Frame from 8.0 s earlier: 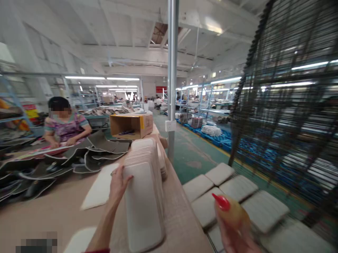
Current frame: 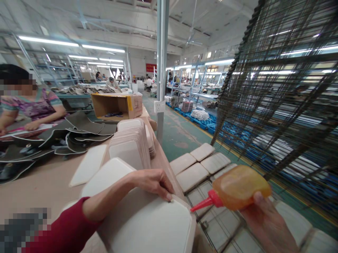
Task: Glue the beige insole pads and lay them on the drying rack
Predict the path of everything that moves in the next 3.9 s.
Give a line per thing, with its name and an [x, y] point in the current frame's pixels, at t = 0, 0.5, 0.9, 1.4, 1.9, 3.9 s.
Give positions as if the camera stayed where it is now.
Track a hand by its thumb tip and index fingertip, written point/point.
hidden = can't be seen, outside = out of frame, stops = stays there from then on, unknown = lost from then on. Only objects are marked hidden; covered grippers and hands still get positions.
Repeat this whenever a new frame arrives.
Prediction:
amber glue bottle with red nozzle: [238, 188] [234, 185] [231, 185] [232, 189] [235, 193] hidden
beige insole pad: [140, 218] [131, 213] [128, 212] [128, 215] [127, 215] [139, 204]
left hand: [175, 203]/[173, 207] [166, 195]/[162, 200] [162, 190]/[157, 196] [162, 186]/[160, 193] [161, 183]/[160, 189] [152, 163]/[151, 167]
right hand: [253, 190]/[242, 176] [246, 188]/[242, 175] [241, 188]/[244, 181] [241, 196]/[244, 183] [242, 200]/[239, 185] unknown

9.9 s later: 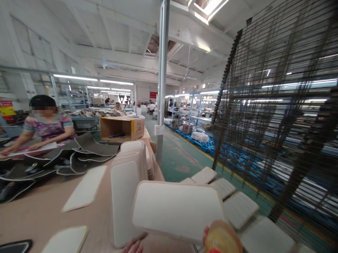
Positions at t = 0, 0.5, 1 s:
beige insole pad: hidden [157, 207] [141, 213]

